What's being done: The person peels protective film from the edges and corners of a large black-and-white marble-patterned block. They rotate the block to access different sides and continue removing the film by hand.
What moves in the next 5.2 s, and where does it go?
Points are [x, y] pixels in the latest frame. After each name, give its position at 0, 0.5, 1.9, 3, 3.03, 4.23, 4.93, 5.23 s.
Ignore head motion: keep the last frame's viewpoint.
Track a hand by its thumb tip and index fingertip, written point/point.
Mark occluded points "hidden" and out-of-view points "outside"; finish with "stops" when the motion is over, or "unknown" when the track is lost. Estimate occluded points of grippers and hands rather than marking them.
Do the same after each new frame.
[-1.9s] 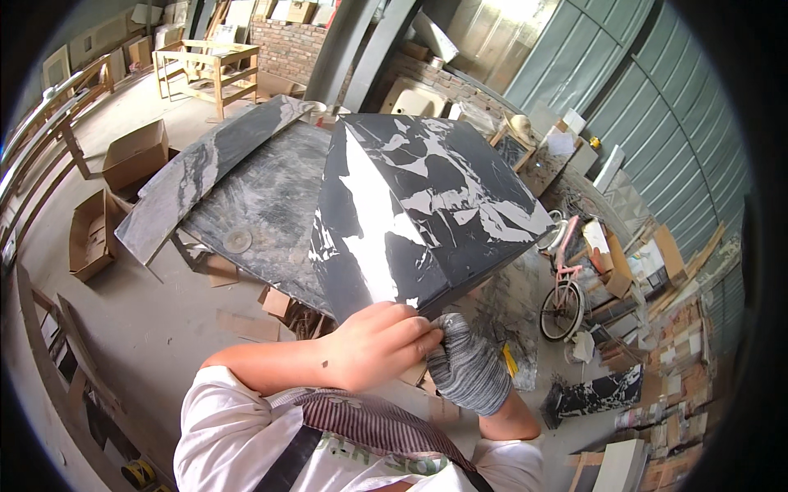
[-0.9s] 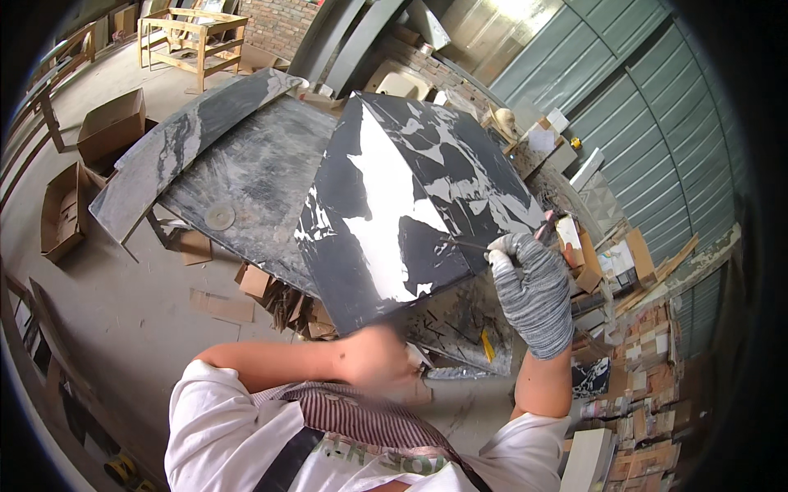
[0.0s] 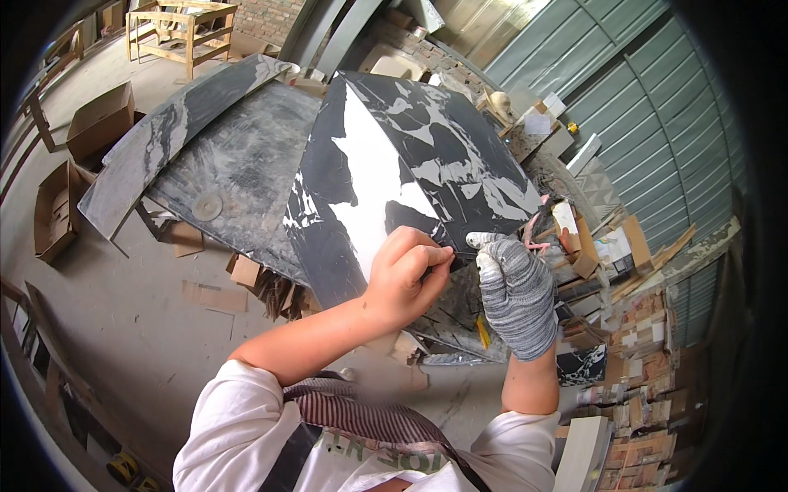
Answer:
thin metal scraper blade: [464, 255] [471, 257] [448, 263] [450, 269] [445, 269] [437, 276] [398, 292] [383, 291]
left hand: [441, 256]/[446, 254] [450, 259]/[455, 255] [423, 253]/[436, 249] [426, 258]/[443, 250] [421, 260]/[438, 252] [413, 270]/[423, 265] [380, 286]/[383, 283] [362, 296]/[372, 290]
right hand: [486, 256]/[484, 247] [487, 266]/[486, 251] [456, 274]/[463, 273] [457, 281]/[465, 277] [452, 283]/[460, 280] [444, 293]/[449, 291] [407, 303]/[408, 301] [392, 310]/[393, 305]

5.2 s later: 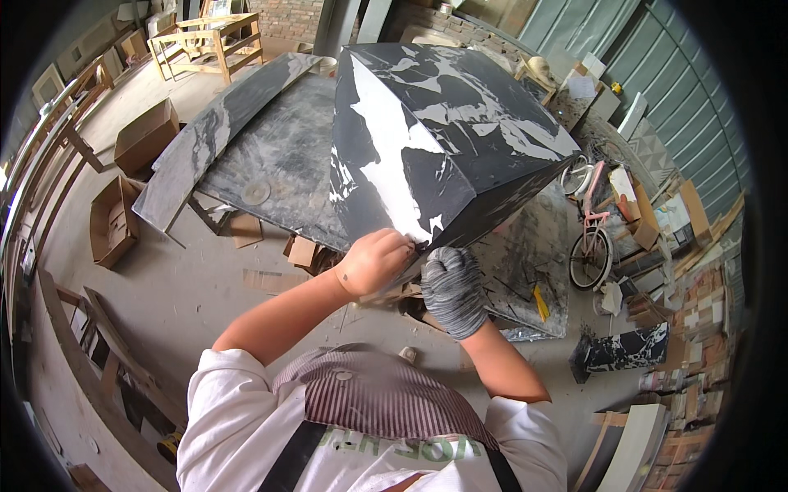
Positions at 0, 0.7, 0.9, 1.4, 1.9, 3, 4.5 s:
thin metal scraper blade: [421, 251] [403, 270] [407, 267] [397, 274] [406, 281] [399, 285] [388, 297]
left hand: [400, 257]/[408, 249] [386, 273]/[394, 265] [388, 272]/[397, 263] [383, 269]/[383, 263] [389, 264]/[391, 266] [388, 269]/[387, 270] [379, 283]/[377, 285]
right hand: [432, 271]/[431, 265] [414, 282]/[414, 278] [417, 280]/[418, 276] [407, 285]/[408, 284] [407, 282]/[403, 289] [406, 287]/[407, 298] [390, 298]/[387, 303]

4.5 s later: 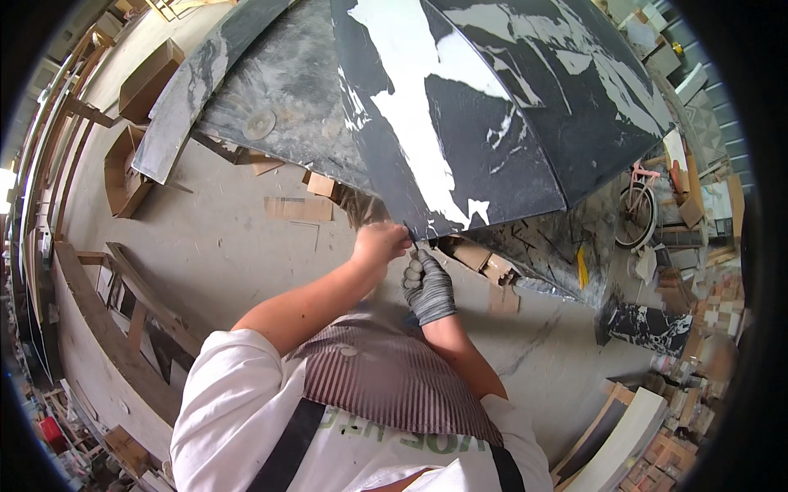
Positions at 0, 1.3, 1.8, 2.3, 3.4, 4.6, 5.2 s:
thin metal scraper blade: [414, 245] [408, 278] [410, 274] [467, 262] hidden [668, 209] [620, 138]
left hand: [404, 228]/[402, 230] [384, 268]/[381, 253] [375, 272]/[375, 260] [375, 273]/[388, 226] outside [532, 98]/[540, 51] [631, 136]/[631, 130]
right hand: [417, 247]/[412, 252] [417, 281]/[413, 287] [430, 279]/[429, 293] [464, 292]/[467, 281] [589, 157]/[583, 129] [663, 230]/[669, 195] [602, 145]/[607, 140]

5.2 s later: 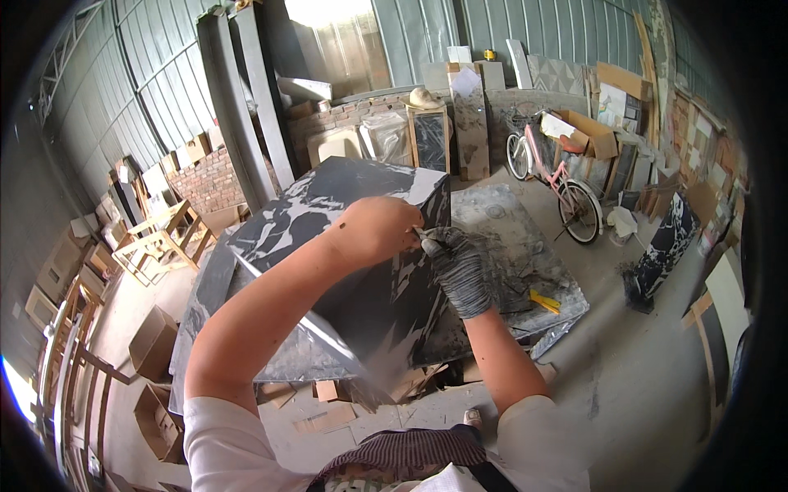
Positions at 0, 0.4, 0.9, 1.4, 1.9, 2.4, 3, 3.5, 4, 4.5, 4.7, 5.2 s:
thin metal scraper blade: [419, 232] [435, 196] [440, 190] [443, 188] [439, 190] [427, 208] [411, 232] [396, 253] [373, 285] [351, 313] [349, 313] [342, 316]
left hand: [409, 232]/[411, 226] [428, 186]/[426, 185] [438, 173]/[434, 171] [439, 175]/[435, 175] [436, 178]/[431, 180] [419, 192]/[417, 194] [400, 217]/[397, 219] [384, 246]/[375, 246] [358, 281]/[350, 279] [338, 307]/[330, 306] [334, 308]/[324, 307] [326, 322]/[319, 322]
right hand: [423, 244]/[424, 237] [437, 208]/[439, 205] [439, 197]/[439, 196] [444, 194]/[445, 195] [436, 200]/[438, 201] [424, 216]/[424, 214] [409, 243]/[408, 240] [395, 264]/[396, 264] [375, 296]/[376, 294] [358, 318]/[359, 317] [357, 317]/[357, 316] [352, 313]/[356, 313]

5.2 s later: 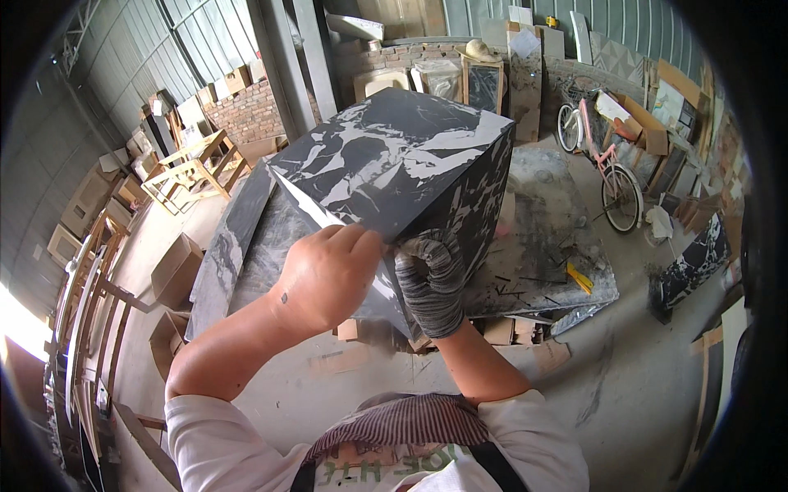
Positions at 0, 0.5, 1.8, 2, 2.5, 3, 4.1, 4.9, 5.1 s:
thin metal scraper blade: [390, 250] [391, 254] [387, 255] [389, 256] [388, 256] [385, 247] [405, 294] [398, 282] [398, 264]
left hand: [372, 254]/[366, 253] [368, 261]/[366, 261] [361, 271]/[365, 263] [364, 272]/[368, 263] [359, 275]/[368, 264] [364, 262]/[364, 257] [396, 300]/[381, 289] [383, 303]/[381, 291] [375, 295]/[380, 277]
right hand: [401, 249]/[405, 249] [399, 256]/[404, 255] [400, 252]/[401, 251] [402, 252]/[402, 252] [401, 256]/[403, 252] [399, 249]/[402, 245] [423, 307]/[422, 287] [415, 280]/[409, 269] [413, 260]/[413, 252]

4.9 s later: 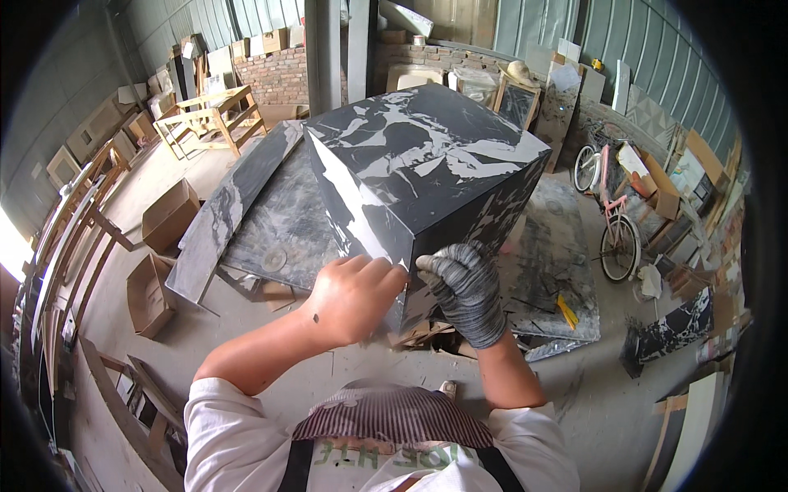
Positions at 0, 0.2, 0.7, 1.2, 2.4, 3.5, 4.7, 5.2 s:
thin metal scraper blade: [412, 272] [418, 253] [418, 272] [415, 258] [405, 279] [404, 305] [400, 325] [408, 321]
left hand: [392, 290]/[394, 276] [388, 279]/[399, 262] [392, 304]/[401, 274] [389, 292]/[393, 270] [387, 297]/[392, 289] [390, 318]/[392, 309] [389, 338]/[390, 328] [394, 334]/[395, 326]
right hand: [429, 273]/[427, 261] [433, 254]/[436, 246] [427, 274]/[432, 266] [425, 258]/[427, 253] [414, 278]/[418, 276] [408, 300]/[409, 295] [408, 320]/[405, 315] [409, 318]/[407, 311]

